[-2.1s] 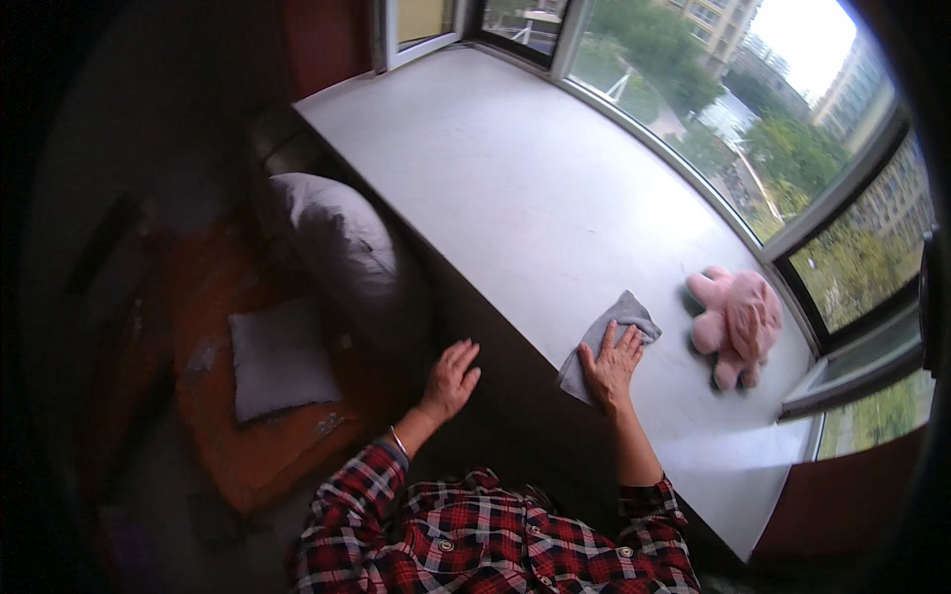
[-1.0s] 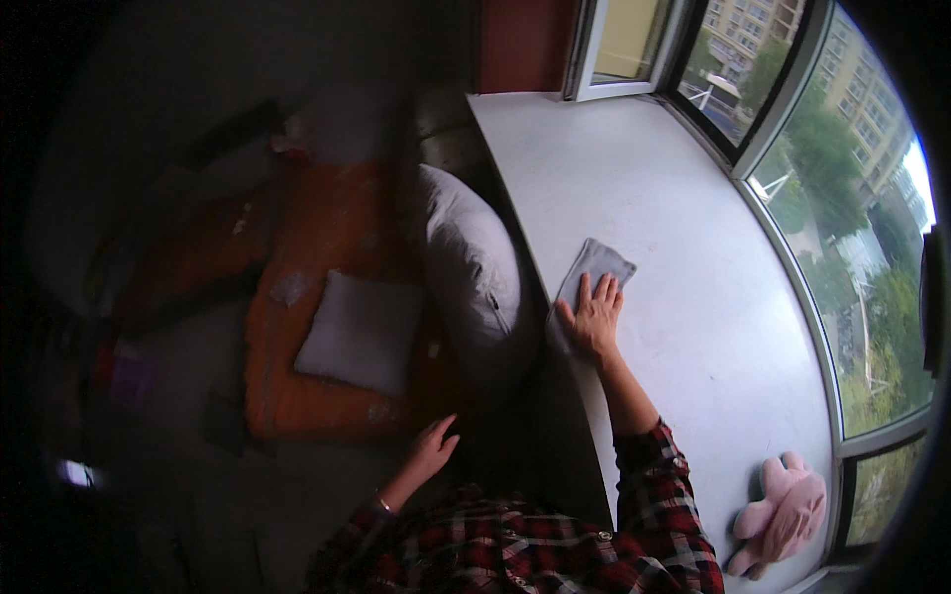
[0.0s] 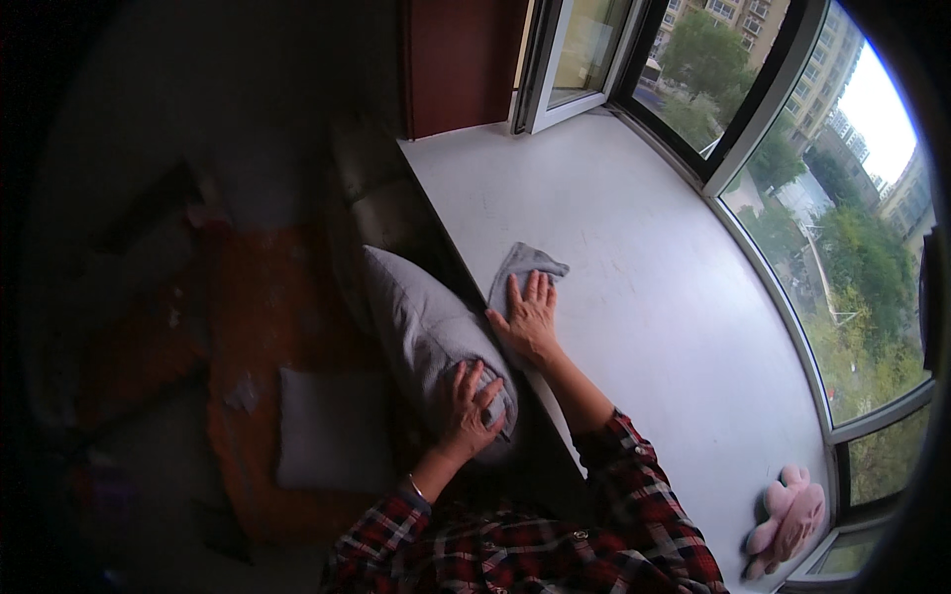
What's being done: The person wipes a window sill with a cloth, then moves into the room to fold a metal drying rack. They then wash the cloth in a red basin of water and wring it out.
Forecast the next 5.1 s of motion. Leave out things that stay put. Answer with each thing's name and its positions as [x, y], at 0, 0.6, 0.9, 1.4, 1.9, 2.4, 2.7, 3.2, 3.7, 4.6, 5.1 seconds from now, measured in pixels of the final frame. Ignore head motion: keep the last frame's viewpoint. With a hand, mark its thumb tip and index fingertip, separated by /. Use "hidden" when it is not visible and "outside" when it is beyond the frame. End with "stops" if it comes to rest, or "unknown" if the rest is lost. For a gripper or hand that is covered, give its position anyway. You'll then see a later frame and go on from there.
gray cloth: [523, 291] [488, 241] [643, 296] [711, 499] [672, 368] [526, 278] [662, 351] [707, 520] [663, 409] [684, 456] [684, 456]
pink plush octopus: [788, 520] [788, 520] [788, 520] [788, 520] [788, 520] [788, 520] [788, 520] [788, 520] [788, 520] [789, 520] outside
left hand: [502, 409]/[501, 378] [546, 391]/[538, 343] [531, 384]/[535, 343] [532, 382]/[537, 346] [531, 385]/[536, 350] [530, 387]/[530, 349] [520, 379]/[525, 345] [524, 367]/[529, 334] [523, 368]/[530, 334] [654, 488]/[670, 448] [648, 480]/[668, 448]
right hand: [493, 312]/[519, 275] [471, 246]/[489, 217] [626, 291]/[650, 278] [706, 481]/[730, 483] [656, 354]/[689, 355] [508, 287]/[533, 257] [642, 346]/[672, 332] [704, 504]/[726, 512] [647, 401]/[680, 392] [764, 497]/[801, 489] outside

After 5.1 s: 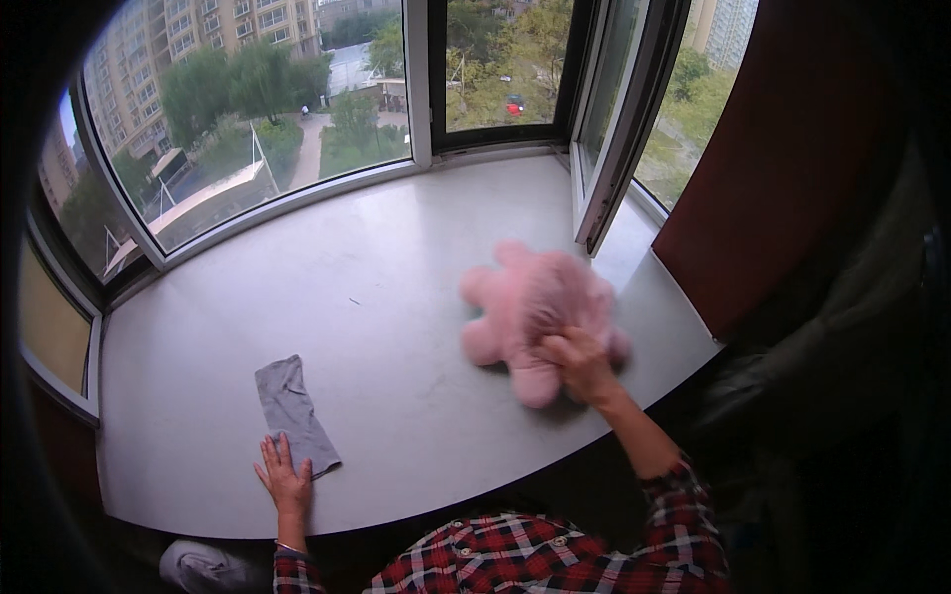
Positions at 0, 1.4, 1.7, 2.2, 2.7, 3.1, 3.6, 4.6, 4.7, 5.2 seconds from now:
gray cloth: [296, 416] [286, 393] [442, 276] [476, 239] [293, 279] [263, 422] [482, 328] [411, 426] [463, 387] [390, 432]
pink plush octopus: [544, 319] [642, 307] stops
right hand: [556, 351]/[547, 342] [281, 411]/[270, 378] [422, 279]/[439, 253] [449, 236]/[476, 217] [275, 293]/[281, 262] [269, 440]/[247, 416] [467, 342]/[469, 308] [395, 449]/[393, 408] [446, 397]/[457, 358] [371, 451]/[374, 407]

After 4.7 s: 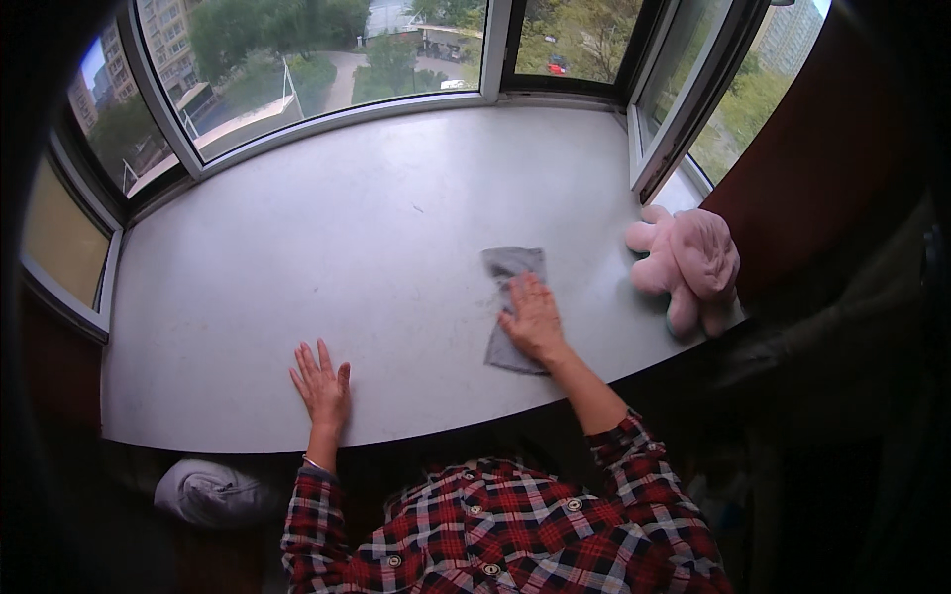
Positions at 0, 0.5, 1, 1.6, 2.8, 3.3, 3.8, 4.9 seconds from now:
gray cloth: [516, 310] [439, 346] [508, 307] [479, 269] [550, 281] [382, 322] [345, 350] [297, 331]
right hand: [500, 316]/[515, 280] [419, 363]/[428, 318] [503, 322]/[508, 282] [468, 293]/[479, 248] [546, 320]/[542, 260] [373, 355]/[374, 303] [351, 380]/[333, 327] [304, 363]/[275, 320]

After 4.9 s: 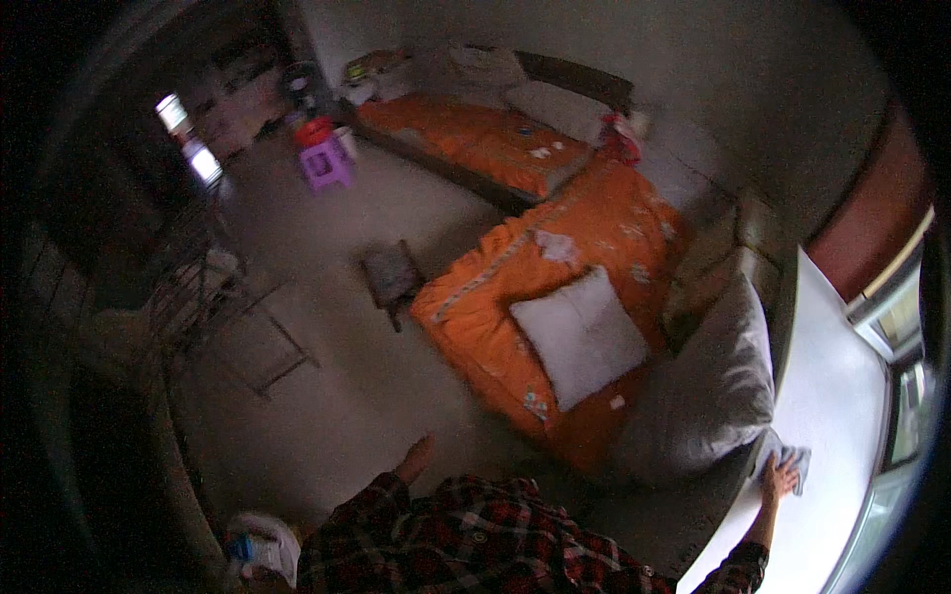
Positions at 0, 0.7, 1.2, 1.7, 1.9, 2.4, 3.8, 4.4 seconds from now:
gray cloth: [783, 463] [773, 474] [593, 484] [354, 393] [298, 374] [230, 280] [223, 330] [209, 358]
metal drying rack: [215, 282] [215, 282] [215, 282] [215, 282] [215, 282] [215, 282] [222, 286] [235, 282]
left hand: [433, 440]/[430, 442] [400, 498]/[404, 500] [368, 488]/[376, 491] [327, 510]/[337, 512] [335, 526]/[346, 527] [326, 512]/[326, 498] [180, 442]/[179, 444] [202, 395]/[200, 395]
right hand: [771, 457]/[794, 454] [745, 480]/[774, 463] [593, 480]/[608, 467] [351, 373]/[354, 368] [299, 350]/[303, 351] [231, 267]/[235, 265] [221, 328]/[220, 322] [209, 360]/[206, 359]

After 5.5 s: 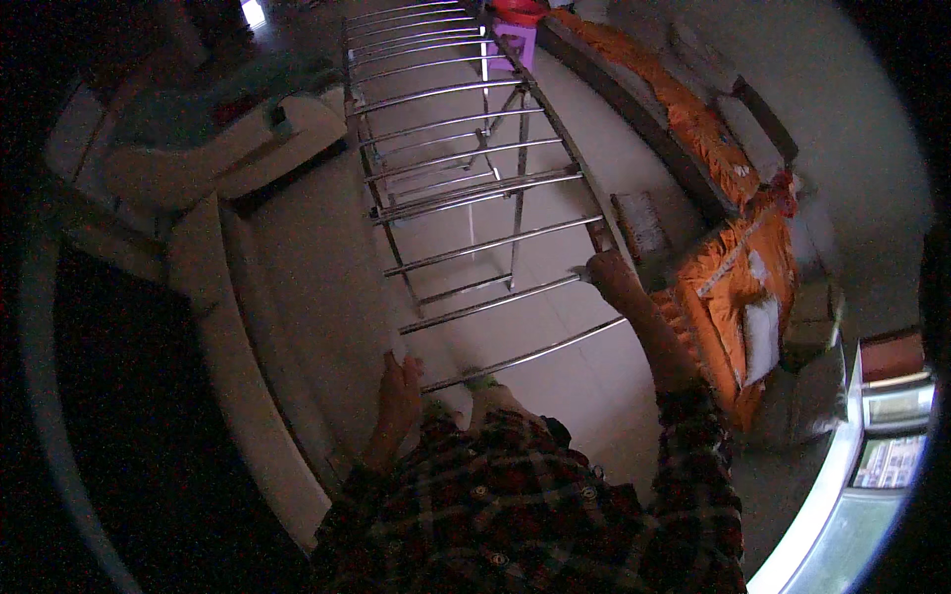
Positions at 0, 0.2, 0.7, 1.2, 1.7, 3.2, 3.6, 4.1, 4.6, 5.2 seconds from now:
gray cloth: [584, 273] [511, 292] [449, 313] [570, 317] [450, 371] [496, 277] [437, 253] [466, 257] [546, 267] [493, 263]
metal drying rack: [473, 190] [475, 187] [477, 185] [477, 189] [475, 205] [489, 189] [488, 185] [481, 180] [458, 130] [452, 133]
left hand: [409, 360]/[400, 353] [411, 352]/[402, 346] [427, 352]/[398, 330] [432, 315]/[425, 284] [431, 317]/[434, 287] [406, 184]/[411, 166] [406, 185]/[411, 170] [403, 193]/[408, 178] [383, 203]/[385, 189] [383, 213]/[389, 194]
right hand: [591, 281]/[590, 278] [519, 301]/[514, 295] [461, 303]/[458, 299] [567, 321]/[565, 316] [432, 378]/[435, 369] [510, 275]/[511, 279] [433, 240]/[441, 249] [478, 239]/[480, 251] [556, 241]/[564, 246] [530, 241]/[514, 248]

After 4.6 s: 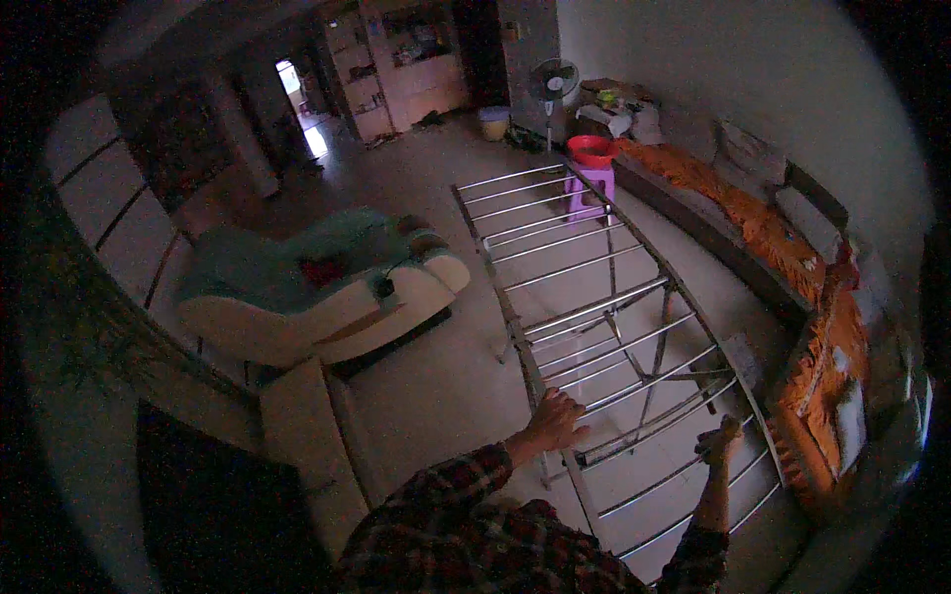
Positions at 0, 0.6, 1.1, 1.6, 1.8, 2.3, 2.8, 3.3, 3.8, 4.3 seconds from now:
gray cloth: [710, 443] [689, 463] [652, 485] [652, 486] [664, 494] [657, 499] [663, 502] [537, 559] hidden hidden
metal drying rack: [597, 309] [599, 311] [605, 311] [609, 317] [608, 322] [600, 323] [597, 321] [594, 320] [586, 317] [574, 313]
left hand: [588, 428]/[583, 410] [590, 438]/[588, 414] [533, 325]/[509, 297] [514, 308]/[505, 307] [515, 318]/[506, 315] [515, 319]/[509, 320] [507, 314]/[498, 316] [519, 324]/[524, 295] [525, 335]/[533, 328] [522, 334]/[530, 326]
right hand: [719, 420]/[721, 419] [721, 439]/[702, 444] [678, 470]/[670, 471] [681, 471]/[678, 474] [687, 477]/[682, 481] [683, 485]/[678, 490] [681, 499]/[686, 502] [569, 533]/[564, 535] [535, 467]/[528, 465] [553, 449]/[545, 447]

